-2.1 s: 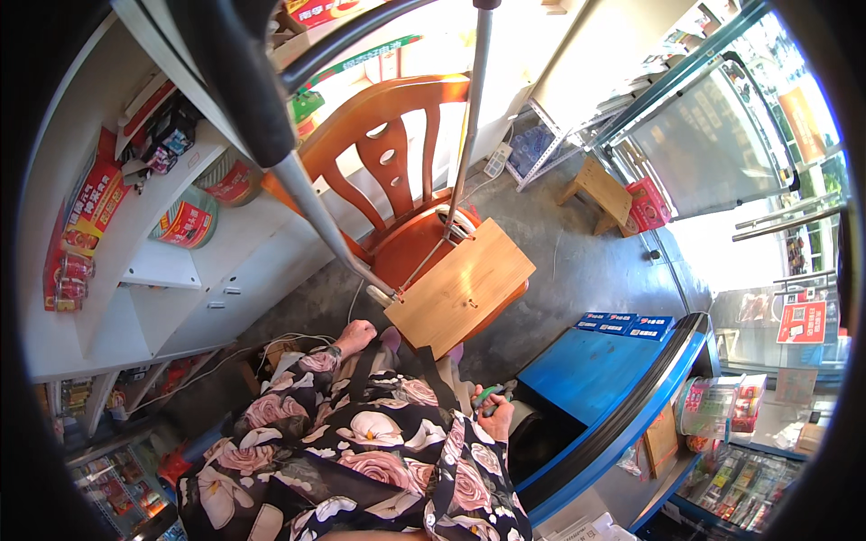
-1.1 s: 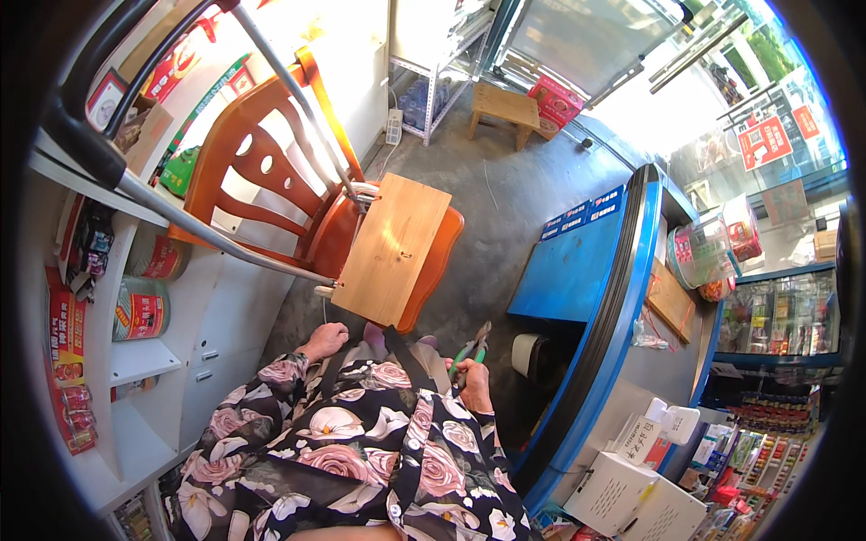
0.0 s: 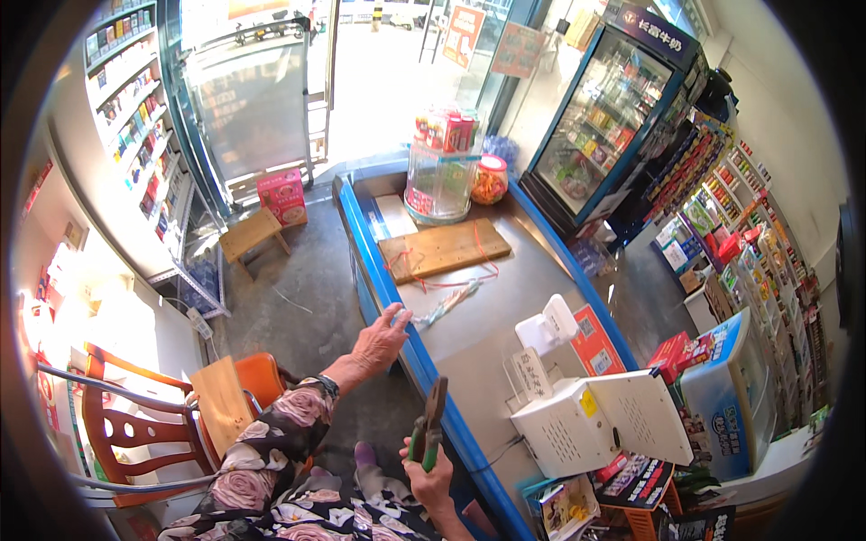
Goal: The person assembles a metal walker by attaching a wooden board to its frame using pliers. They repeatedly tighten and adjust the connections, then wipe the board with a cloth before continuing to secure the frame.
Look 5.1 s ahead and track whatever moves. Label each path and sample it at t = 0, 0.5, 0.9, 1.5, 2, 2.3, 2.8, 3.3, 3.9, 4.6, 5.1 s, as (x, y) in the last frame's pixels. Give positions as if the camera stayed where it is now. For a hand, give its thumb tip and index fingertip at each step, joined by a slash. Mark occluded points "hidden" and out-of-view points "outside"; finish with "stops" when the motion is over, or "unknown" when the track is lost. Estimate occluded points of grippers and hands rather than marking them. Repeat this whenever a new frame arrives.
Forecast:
green-handled pliers: (430, 425) (434, 437) (334, 425) (299, 432) (298, 420) (295, 418) (310, 418) (318, 416) (314, 415) (320, 420) (323, 418)
pale blue cloth strip: (440, 308) (441, 328) (314, 459) (274, 436) (262, 424) (265, 428) (283, 441) (298, 439) stops
left hand: (403, 338)/(404, 316) (414, 353)/(418, 350) (312, 442)/(318, 439) (265, 435)/(283, 440) (264, 423)/(273, 422) (270, 427)/(274, 427) (284, 436)/(290, 440) (301, 446)/(301, 447) (301, 440)/(304, 442) (299, 428)/(305, 434) (308, 434)/(315, 437)
right hand: (409, 459)/(413, 440) (409, 462)/(417, 431) (341, 463)/(328, 436) (310, 463)/(292, 445) (310, 457)/(293, 443) (305, 458)/(287, 440) (313, 454)/(303, 433) (320, 447)/(308, 429) (320, 447)/(305, 430) (324, 449)/(312, 432) (328, 448)/(316, 432)

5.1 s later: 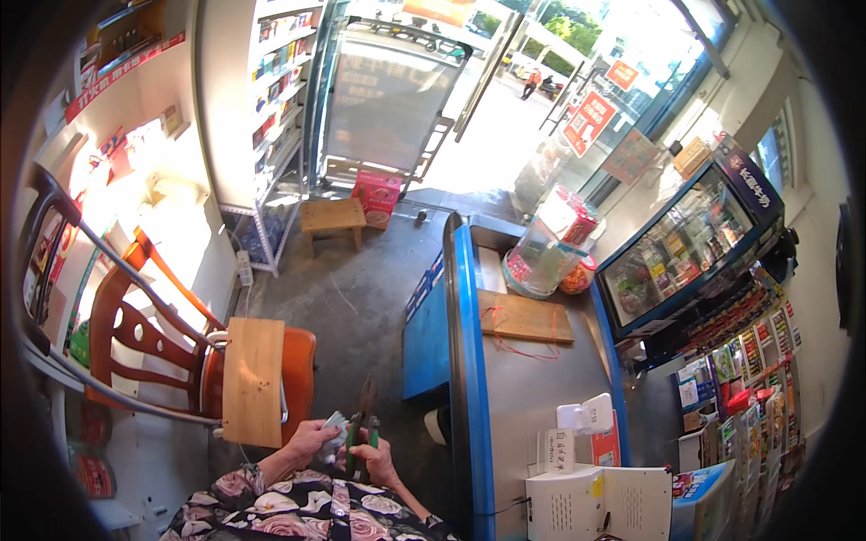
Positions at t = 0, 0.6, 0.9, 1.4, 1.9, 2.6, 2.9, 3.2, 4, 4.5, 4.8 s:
green-handled pliers: (363, 421) (368, 417) (366, 409) (360, 416) (412, 417) (377, 426) (393, 431) (396, 432) (379, 429) (386, 428) (384, 435)
pale blue cloth strip: (334, 431) (330, 429) (329, 429) (302, 411) (308, 420) (339, 423) (332, 426) (337, 425) (353, 427) (359, 429) (368, 446)
left hand: (337, 428)/(343, 434) (324, 409)/(336, 420) (330, 426)/(334, 429) (298, 400)/(305, 403) (309, 411)/(317, 417) (336, 419)/(341, 422) (329, 424)/(333, 426) (336, 423)/(338, 426) (349, 427)/(355, 433) (358, 433)/(364, 433) (370, 452)/(374, 457)
right hand: (356, 448)/(347, 430) (360, 444)/(351, 425) (359, 440)/(348, 420) (354, 444)/(343, 423) (398, 444)/(394, 424) (369, 456)/(363, 439) (384, 452)/(373, 437) (387, 453)/(374, 436) (379, 458)/(370, 437) (385, 453)/(372, 436) (380, 464)/(373, 451)

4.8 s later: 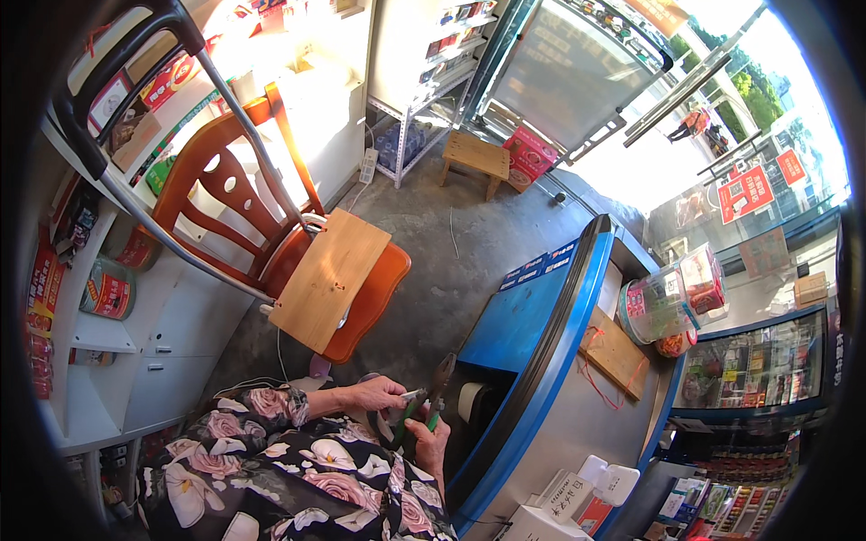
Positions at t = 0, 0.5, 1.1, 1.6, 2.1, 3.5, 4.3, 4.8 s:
green-handled pliers: (432, 396) (424, 389) (396, 369) (392, 358) (453, 353) (362, 334) (322, 288) (309, 286)
pale blue cloth strip: (409, 398) (395, 394) (358, 383) (357, 376) (408, 356) (296, 355) (286, 305) (288, 306)
left hand: (408, 404)/(408, 410) (396, 396)/(390, 402) (364, 380)/(368, 386) (360, 376)/(364, 381) (407, 349)/(413, 355) (285, 340)/(290, 340) (283, 301)/(289, 296) (287, 307)/(288, 298)
right hand: (410, 422)/(411, 405) (405, 410)/(402, 397) (377, 390)/(374, 380) (376, 381)/(374, 370) (441, 379)/(435, 366) (366, 366)/(348, 352) (358, 305)/(329, 310) (347, 277)/(327, 298)

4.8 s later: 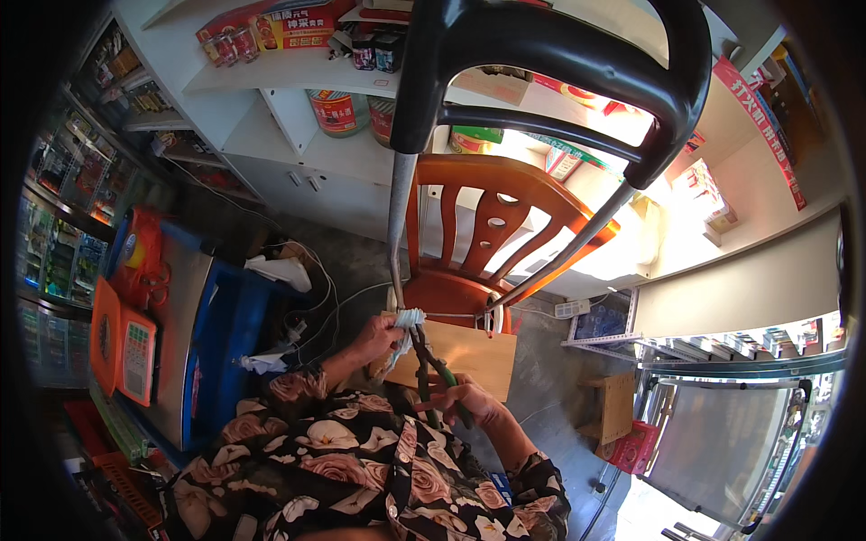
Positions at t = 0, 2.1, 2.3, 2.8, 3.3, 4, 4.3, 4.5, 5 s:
green-handled pliers: (428, 362) (439, 383) (440, 384) (445, 386) (480, 386) (522, 397) (518, 404) (508, 405) (491, 414)
pale blue cloth strip: (403, 333) (420, 343) (421, 346) (430, 349) (453, 361) (511, 361) (511, 367) (508, 370) (506, 387)
left hand: (402, 332)/(412, 328) (415, 360)/(419, 343) (416, 361)/(419, 344) (422, 362)/(430, 343) (395, 329)/(401, 319) (447, 274)/(459, 263) (445, 249)/(461, 236) (465, 283)/(475, 268) (452, 287)/(461, 285)
right hand: (449, 404)/(423, 380) (457, 414)/(436, 387) (459, 416)/(436, 391) (455, 420)/(439, 393) (475, 420)/(471, 390) (503, 422)/(510, 397) (498, 427)/(509, 399) (489, 427)/(504, 399) (464, 429)/(484, 406)

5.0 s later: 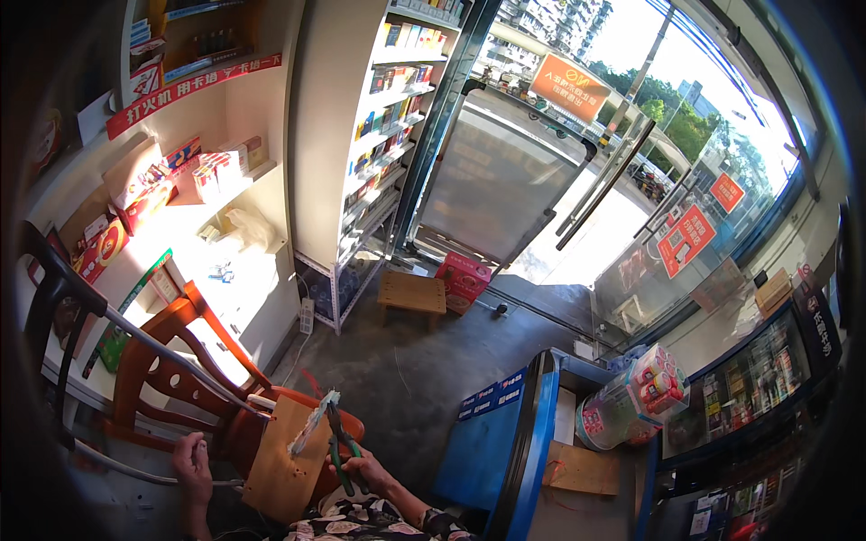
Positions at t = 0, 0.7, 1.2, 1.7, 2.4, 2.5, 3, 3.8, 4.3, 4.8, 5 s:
green-handled pliers: (340, 438) (359, 476) (364, 482) (351, 469) (359, 470) (371, 474) (394, 481) (383, 456) (402, 458) (423, 465) (428, 462)
pale blue cloth strip: (314, 421) (335, 446) (333, 453) (325, 448) (324, 439) (337, 438) (380, 454) (363, 421) (390, 419) (420, 428) (419, 426)
wheeled metal frame with attached wooden board: (281, 454) (281, 454) (281, 454) (281, 454) (281, 454) (281, 454) (281, 454) (286, 460) (305, 467) (328, 435) (329, 433)
left hand: (198, 446)/(198, 438) (163, 438)/(165, 425) (150, 482)/(144, 469) (163, 476)/(170, 470) (137, 471)/(129, 462) (135, 461)/(128, 449) (186, 418)/(187, 409) (187, 324)/(200, 350) (210, 378)/(226, 414) (205, 391)/(241, 412) (202, 419)/(239, 431)
right hand: (347, 466)/(333, 442) (361, 503)/(353, 481) (368, 512)/(359, 488) (360, 499)/(348, 470) (362, 502)/(354, 466) (373, 508)/(367, 473) (393, 512)/(390, 475) (385, 490)/(379, 453) (398, 488)/(396, 451) (416, 496)/(418, 458) (420, 495)/(421, 459)

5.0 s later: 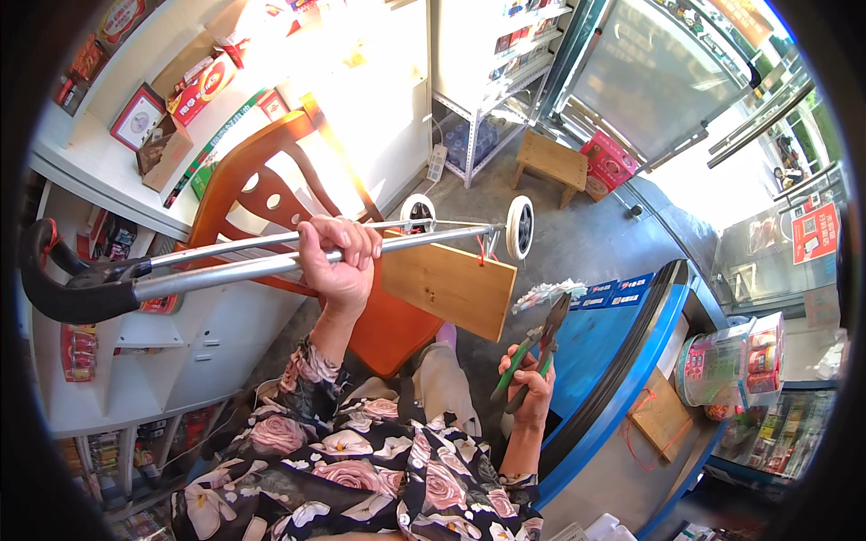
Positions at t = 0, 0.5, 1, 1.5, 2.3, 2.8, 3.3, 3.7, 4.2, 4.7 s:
green-handled pliers: (544, 338) (530, 320) (475, 302) (446, 298) (462, 278) (426, 249) (419, 267) (392, 278) (382, 276) (354, 309)
pale blue cloth strip: (548, 292) (532, 272) (477, 249) (447, 244) (447, 241) (408, 206) (401, 226) (366, 248) (357, 246) (352, 274)
wheeled metal frame with attached wooden board: (442, 277) (430, 288) (414, 293) (413, 290) (424, 308) (426, 324) (423, 324) (419, 331) (419, 328) (399, 345)
left hand: (293, 224)/(340, 245) (254, 318)/(277, 332) (248, 347)/(261, 356) (259, 318)/(271, 322) (287, 364)/(293, 367) (313, 418)/(317, 422) (310, 404)/(314, 407) (292, 388)/(297, 391) (280, 359)/(285, 364) (261, 367)/(266, 372)
right hand: (520, 376)/(536, 332) (509, 362)/(512, 321) (466, 347)/(461, 311) (438, 338)/(435, 301) (465, 326)/(452, 292) (439, 294)/(423, 265) (427, 299)/(418, 274) (403, 307)/(394, 292) (400, 306)/(386, 286) (360, 341)/(355, 317)

